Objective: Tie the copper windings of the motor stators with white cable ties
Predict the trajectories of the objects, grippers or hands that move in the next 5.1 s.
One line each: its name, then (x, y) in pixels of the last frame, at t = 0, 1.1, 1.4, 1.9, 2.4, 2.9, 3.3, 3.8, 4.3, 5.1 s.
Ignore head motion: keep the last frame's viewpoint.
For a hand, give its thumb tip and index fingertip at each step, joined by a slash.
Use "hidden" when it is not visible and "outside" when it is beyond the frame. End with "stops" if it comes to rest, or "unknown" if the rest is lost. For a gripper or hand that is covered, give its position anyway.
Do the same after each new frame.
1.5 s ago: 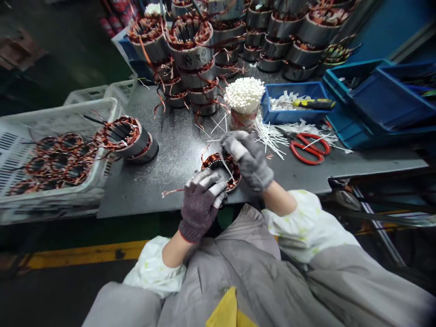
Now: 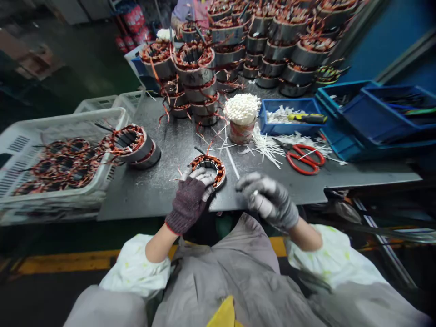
white cable tie: (233, 164) (218, 186) (216, 185) (218, 184) (240, 190) (234, 180) (218, 166) (227, 145) stops
white cable tie: hidden hidden hidden hidden hidden hidden hidden hidden (236, 172) (226, 197)
left hand: (209, 189)/(214, 179) (216, 187)/(219, 179) (216, 188)/(220, 178) (217, 191)/(221, 181) (219, 185)/(216, 177) (199, 195)/(206, 184) (203, 190)/(211, 187) (212, 195)/(216, 186) (212, 189)/(215, 180) (213, 188)/(214, 181)
right hand: (249, 194)/(247, 196) (223, 184)/(223, 184) (224, 185)/(224, 186) (219, 187)/(220, 187) (224, 184)/(221, 178) (217, 182)/(206, 176) (215, 179)/(213, 182) (249, 115)/(252, 115) (255, 189)/(251, 187) (245, 220)/(239, 222)

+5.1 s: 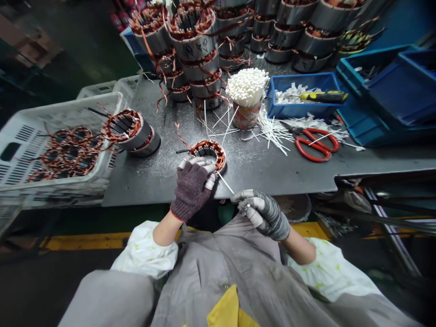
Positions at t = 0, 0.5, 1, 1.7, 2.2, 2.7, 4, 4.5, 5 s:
copper-wound motor stator: (207, 160) (207, 159) (208, 159) (206, 158) (206, 159) (212, 166) (205, 162) (203, 162) (198, 163)
red-handled scissors: (312, 143) (312, 143) (312, 143) (312, 143) (312, 143) (312, 143) (240, 173) (247, 164) (247, 173)
white cable tie: (227, 184) (229, 178) (222, 175) (220, 167) (230, 158) hidden hidden hidden hidden
left hand: (214, 175)/(215, 169) (215, 175)/(215, 170) (213, 174)/(214, 167) (217, 176)/(219, 167) (218, 174)/(218, 166) (220, 180)/(217, 179) (200, 173)/(199, 173) (201, 176)/(202, 173) (183, 175)/(189, 166)
right hand: (247, 208)/(240, 211) (246, 203)/(239, 206) (232, 190)/(225, 191) (222, 170)/(220, 171) (240, 148)/(229, 153) unknown

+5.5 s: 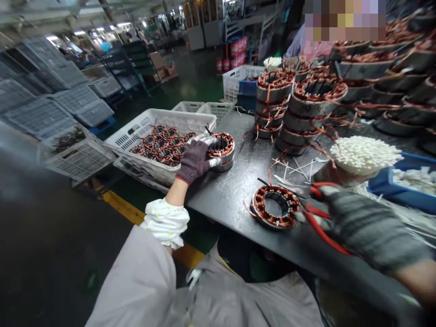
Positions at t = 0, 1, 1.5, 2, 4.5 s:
copper-wound motor stator: (275, 206) (275, 206) (275, 206) (275, 206) (220, 128)
copper-wound motor stator: (219, 147) (237, 125) stops
red-handled scissors: (320, 211) (247, 157) (249, 156) (251, 156) (408, 244)
left hand: (217, 159)/(213, 142) (218, 160)/(215, 149) (218, 160)/(215, 149) (219, 159)/(215, 149) (233, 148)/(222, 142)
right hand: (294, 202)/(299, 184) (243, 164)/(256, 156) (241, 160)/(257, 157) (244, 164)/(256, 150) (333, 242)/(317, 225)

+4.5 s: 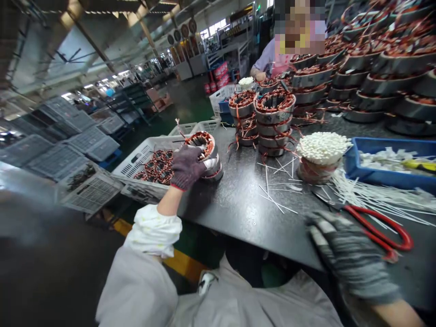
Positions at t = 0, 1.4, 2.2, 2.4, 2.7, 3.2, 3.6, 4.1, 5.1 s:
copper-wound motor stator: (201, 148) (211, 129) stops
copper-wound motor stator: (275, 106) (269, 122) (278, 203) (278, 203) (278, 199) (274, 206) (274, 201) stops
white cable tie: hidden hidden hidden hidden hidden hidden (310, 214) (283, 215) (288, 216)
left hand: (214, 162)/(206, 158) (279, 139)/(268, 129) (246, 194)/(253, 191) (268, 243)/(278, 241) (275, 217)/(281, 206) (275, 224)/(284, 217) (277, 219)/(285, 211) (277, 212)/(276, 199) (281, 221)/(288, 213)
right hand: (320, 233)/(305, 219) (296, 203)/(290, 200) (319, 207)/(318, 202) (311, 216)/(302, 201) (276, 219)/(272, 214) (360, 142)/(359, 143) (333, 254)/(328, 256) (296, 239)/(285, 235) (288, 219)/(285, 215)

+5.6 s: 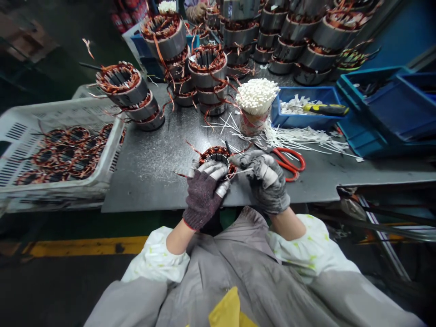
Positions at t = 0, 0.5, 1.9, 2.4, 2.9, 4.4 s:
copper-wound motor stator: (217, 165) (224, 173) (219, 172) (219, 169) stops
white cable tie: (240, 172) (234, 169) hidden (249, 141) stops
white cable tie: hidden hidden (278, 100) (240, 195) (233, 184) (233, 183)
left hand: (226, 181)/(227, 172) (229, 194)/(232, 187) (221, 189)/(228, 177) (224, 187)/(226, 180) (229, 183)/(231, 178) (229, 188)/(233, 179)
right hand: (255, 166)/(249, 176) (236, 129)/(231, 141) (297, 82)/(294, 92) (260, 221)/(253, 225) (238, 186)/(239, 185) (236, 185)/(235, 184)

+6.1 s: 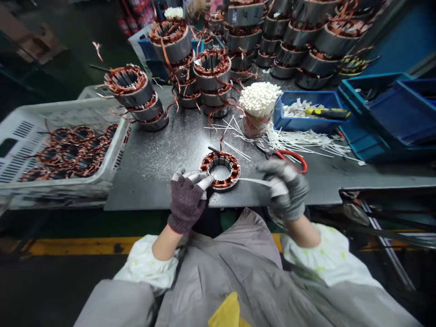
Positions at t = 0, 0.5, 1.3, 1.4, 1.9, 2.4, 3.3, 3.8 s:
white cable tie: (254, 181) (255, 158) (248, 134) (248, 134) (248, 134) (248, 134) (248, 134) hidden
white cable tie: hidden hidden (258, 142) (245, 165) (232, 184) (230, 181) (230, 179) (270, 160)
left hand: (205, 191)/(213, 179) (211, 192)/(220, 185) (223, 181)/(228, 171) (222, 182)/(228, 173) (223, 182)/(226, 174) (224, 180)/(227, 173) (223, 183)/(224, 175) (228, 195)/(229, 187)
right hand: (263, 174)/(249, 166) (235, 176)/(228, 171) (278, 157)/(274, 159) (262, 199)/(259, 200) (243, 199)/(235, 202) (233, 182)/(235, 183) (232, 182)/(231, 187) (230, 184)/(225, 190)

